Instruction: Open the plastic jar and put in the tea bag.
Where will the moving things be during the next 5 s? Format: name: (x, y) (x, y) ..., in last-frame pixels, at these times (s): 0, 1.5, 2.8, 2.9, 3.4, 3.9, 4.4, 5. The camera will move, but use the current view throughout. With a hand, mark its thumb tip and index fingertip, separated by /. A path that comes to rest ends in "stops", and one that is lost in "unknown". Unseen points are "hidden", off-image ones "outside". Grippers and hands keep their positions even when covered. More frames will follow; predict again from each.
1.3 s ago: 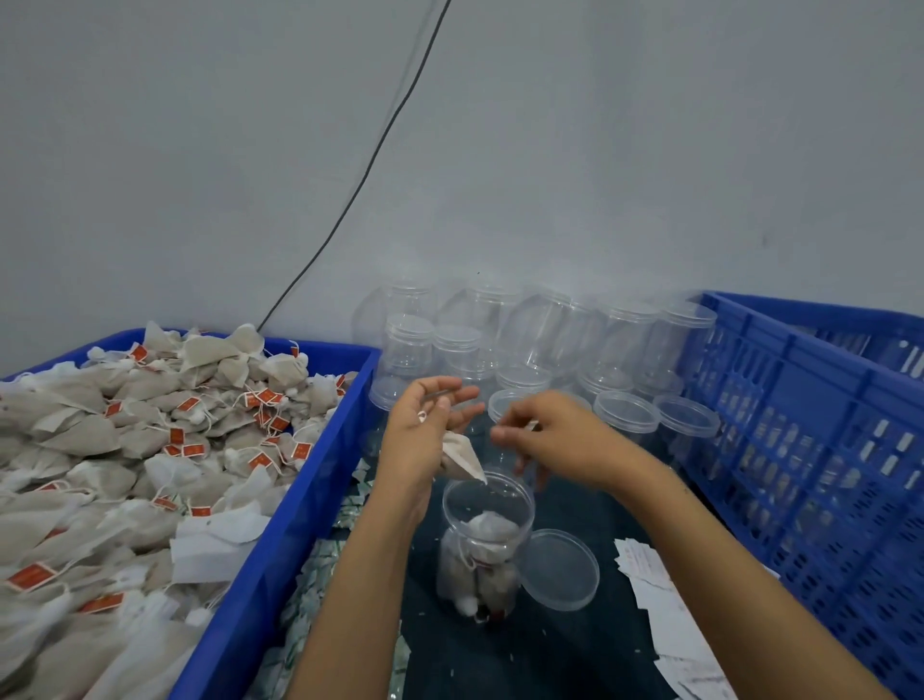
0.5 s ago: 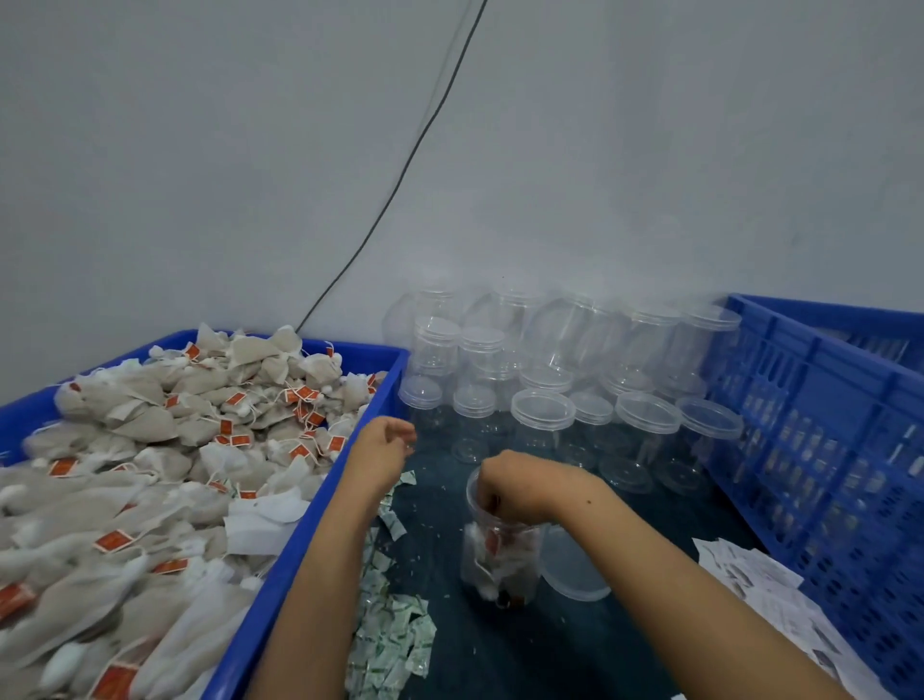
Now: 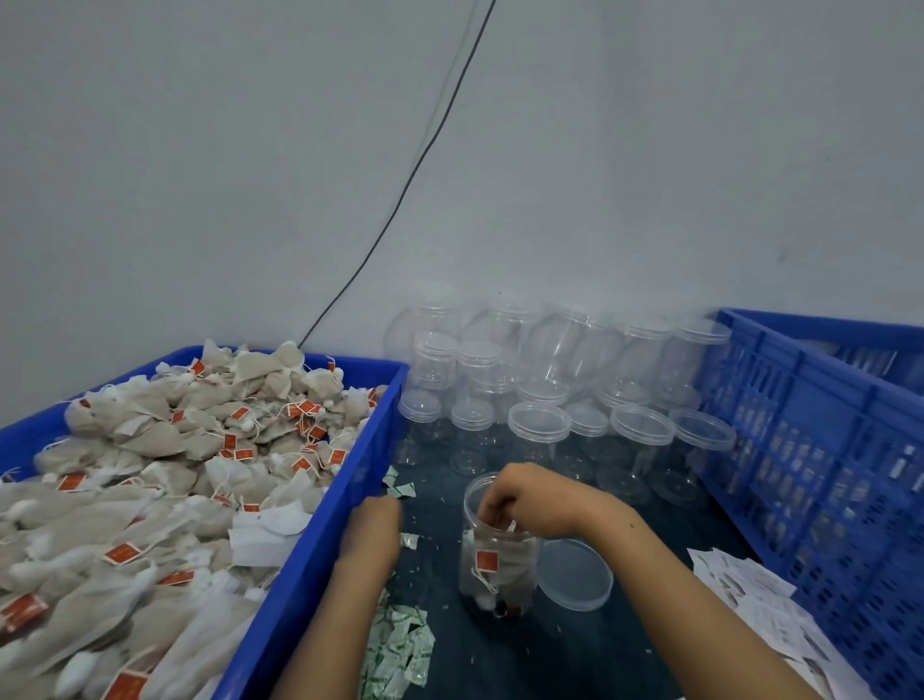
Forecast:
left hand: (384, 527)/(395, 523) (538, 573)/(482, 476) (539, 583)/(479, 499) stops
right hand: (519, 503)/(477, 526) (628, 565)/(639, 555) (635, 574)/(646, 570) (639, 578)/(637, 557) (630, 581)/(626, 541) (632, 585)/(632, 542) (650, 568)/(659, 567) (645, 578)/(647, 544)

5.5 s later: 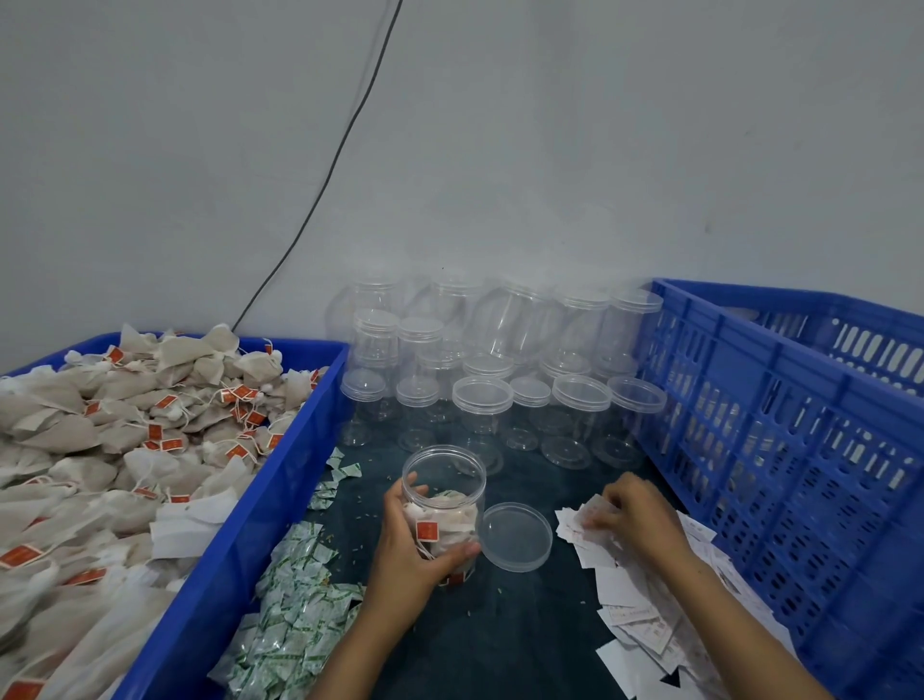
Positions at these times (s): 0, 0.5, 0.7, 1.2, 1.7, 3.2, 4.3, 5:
clear plastic jar: (443, 515) (444, 514) (442, 517) (445, 504) (455, 508) (459, 534) (464, 528) (459, 522)
clear round jar lid: (515, 537) (515, 537) (515, 537) (515, 537) (520, 522) (508, 514) (517, 503) (522, 497)
white printed paper slip: (596, 514) (456, 456) (444, 504) (451, 510) (465, 521) hidden hidden hidden
left hand: (483, 550)/(423, 473) (481, 552)/(422, 474) (479, 554)/(422, 474) (483, 552)/(420, 483) (486, 564)/(433, 477) (423, 491)/(464, 527) (427, 496)/(471, 517) unknown
right hand: (581, 521)/(614, 527) (466, 444)/(467, 450) (442, 482)/(442, 479) (505, 465)/(523, 441) (489, 570)/(532, 458) (490, 513)/(482, 451) (495, 498)/(490, 442) (494, 519)/(474, 480)

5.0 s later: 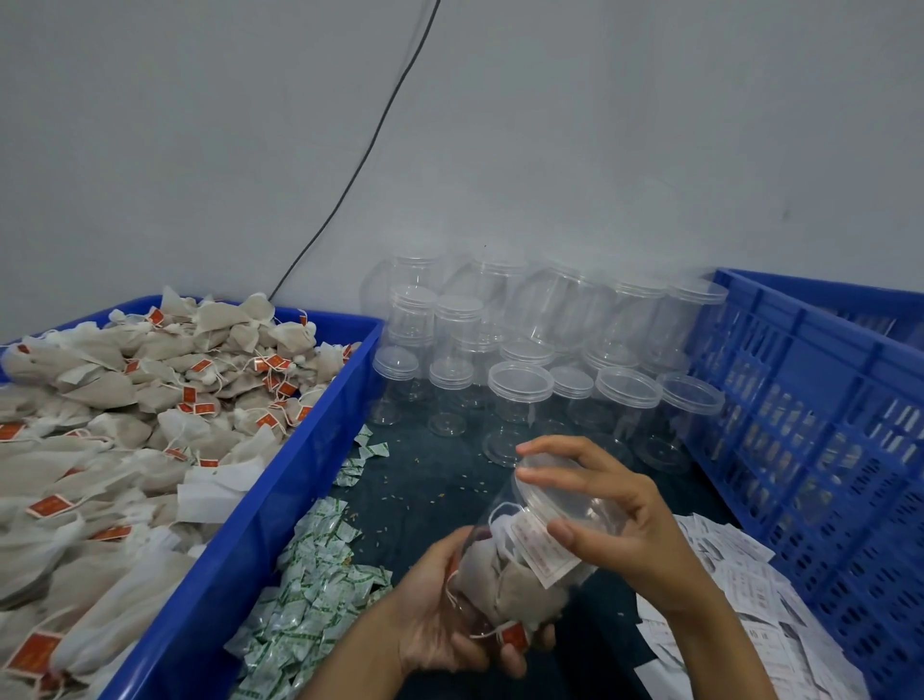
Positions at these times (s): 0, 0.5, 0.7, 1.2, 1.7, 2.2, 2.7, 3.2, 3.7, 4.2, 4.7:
clear plastic jar: (492, 514) (488, 509) (498, 520) (506, 522) (562, 442) (801, 287) (913, 190) (825, 297) (776, 319) (763, 320) (761, 331)
clear round jar lid: (569, 495) (544, 477) (561, 501) (566, 486) (642, 378) (884, 189) outside (836, 260) (782, 289) (774, 283) (779, 292)
right hand: (536, 517)/(515, 471) (534, 498)/(529, 429) (539, 475)/(546, 443) (533, 485)/(534, 440) (610, 412)/(649, 333) (805, 192)/(851, 185) (892, 128)/outside (789, 264)/(852, 248) (767, 281)/(755, 299) (776, 259)/(767, 289) (695, 269)/(695, 250)

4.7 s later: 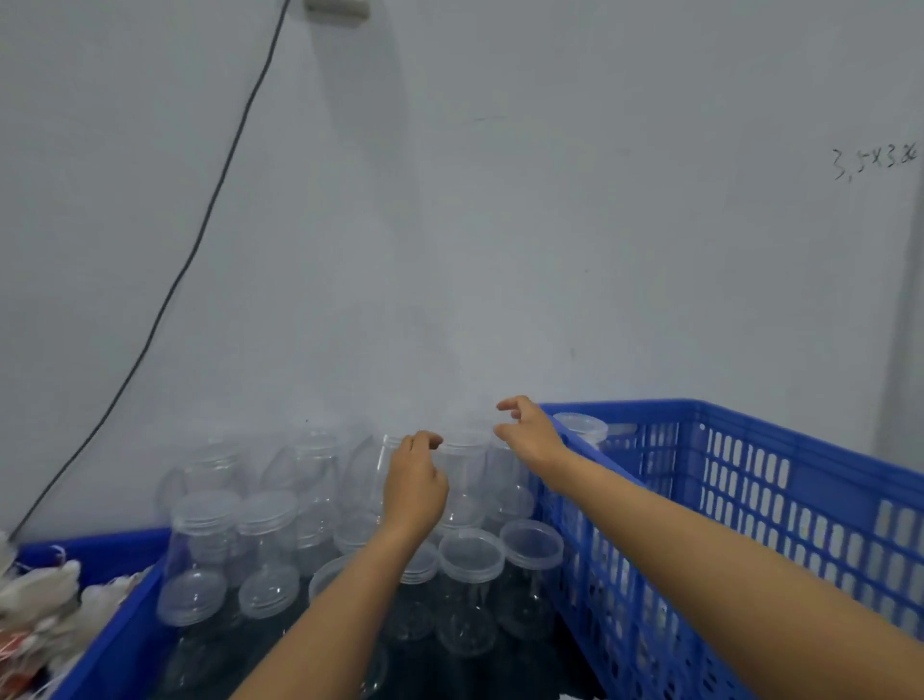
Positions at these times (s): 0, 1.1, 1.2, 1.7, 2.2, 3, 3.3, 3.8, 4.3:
clear plastic jar: (378, 481) (399, 474) (403, 475) (397, 596) outside outside outside outside outside
clear round jar lid: (390, 440) (405, 437) (406, 435) (417, 566) outside outside outside outside outside
left hand: (427, 467)/(438, 437) (400, 504)/(360, 476) (402, 509)/(357, 471) (409, 647)/(345, 571) outside outside outside outside outside
right hand: (500, 428)/(499, 406) (397, 510)/(421, 478) (397, 512)/(421, 474) (366, 669)/(409, 574) outside/(368, 641) outside/(377, 662) outside/(386, 669) outside/(347, 694) outside/(454, 638)

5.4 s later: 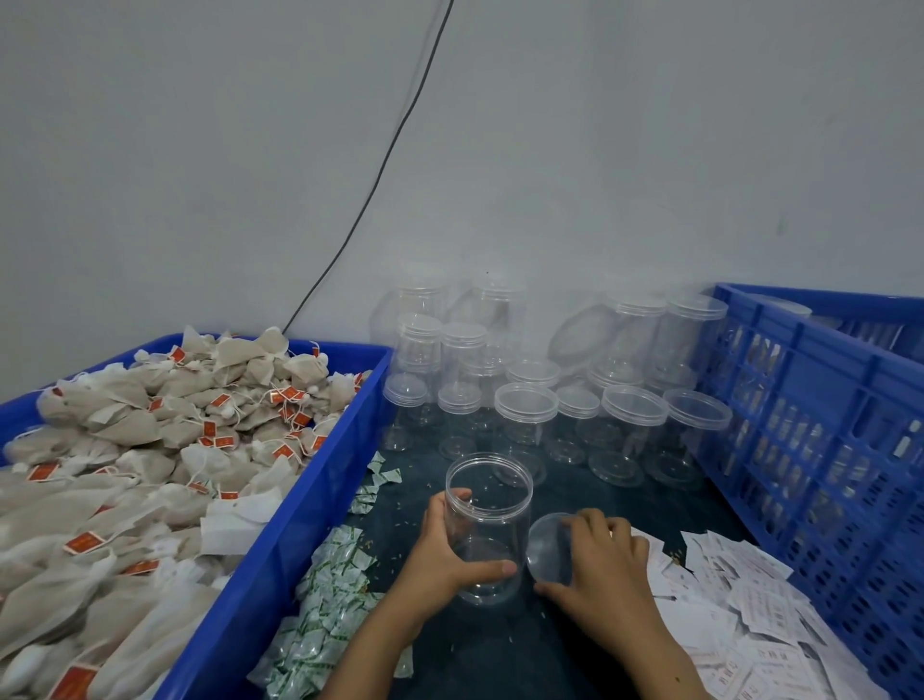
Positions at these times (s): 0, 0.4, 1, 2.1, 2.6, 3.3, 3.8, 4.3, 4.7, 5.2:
bunch of tea bags: hidden hidden (306, 403) (306, 403) (292, 394) (298, 381) (272, 391) (284, 348) (354, 349) (454, 420)
tea bag with orange tag: hidden hidden hidden hidden hidden hidden hidden (246, 301) (327, 285) (480, 361)
left hand: (515, 573)/(476, 495) (508, 586)/(473, 508) (407, 412)/(424, 392) (259, 403)/(266, 392) (263, 407)/(261, 382) (266, 400)/(283, 403) (254, 348)/(287, 357) (276, 314)/(304, 324) (353, 304)/(379, 319) (455, 374)/(475, 383)
right hand: (524, 568)/(555, 503) (518, 565)/(549, 488) (482, 400)/(452, 382) (314, 375)/(320, 356) (272, 410)/(301, 366) (298, 370)/(310, 342) (251, 387)/(247, 362) (293, 294)/(295, 315) (360, 276)/(354, 283) (496, 346)/(489, 346)

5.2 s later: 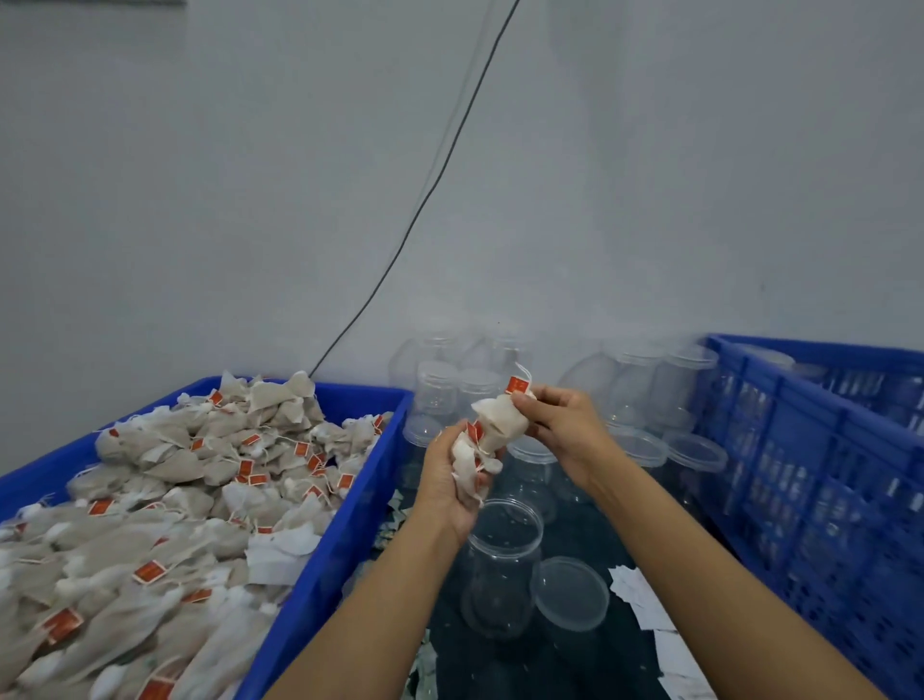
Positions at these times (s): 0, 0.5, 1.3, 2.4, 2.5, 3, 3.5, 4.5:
bunch of tea bags: (472, 462) (423, 478) (464, 476) (434, 468) (440, 468) (462, 478) (458, 467) (466, 471)
tea bag with orange tag: (501, 416) (509, 473) (488, 596) stops
tea bag with orange tag: hidden hidden (486, 460) (511, 455) (502, 504) (502, 600) stops
tea bag with orange tag: hidden hidden hidden (445, 444) (454, 444) (498, 440) (499, 573) (499, 573)
left hand: (474, 421)/(492, 429) (411, 445)/(400, 453) (460, 453)/(486, 449) (426, 438)/(438, 439) (437, 441)/(448, 437) (459, 431)/(481, 446) (456, 449)/(480, 442) (449, 439)/(471, 443)
right hand: (511, 398)/(504, 397) (515, 444)/(511, 442) (474, 474)/(470, 458) (514, 425)/(512, 419) (513, 471)/(499, 451) (514, 430)/(507, 428) (519, 457)/(493, 438) (481, 454)/(470, 454)

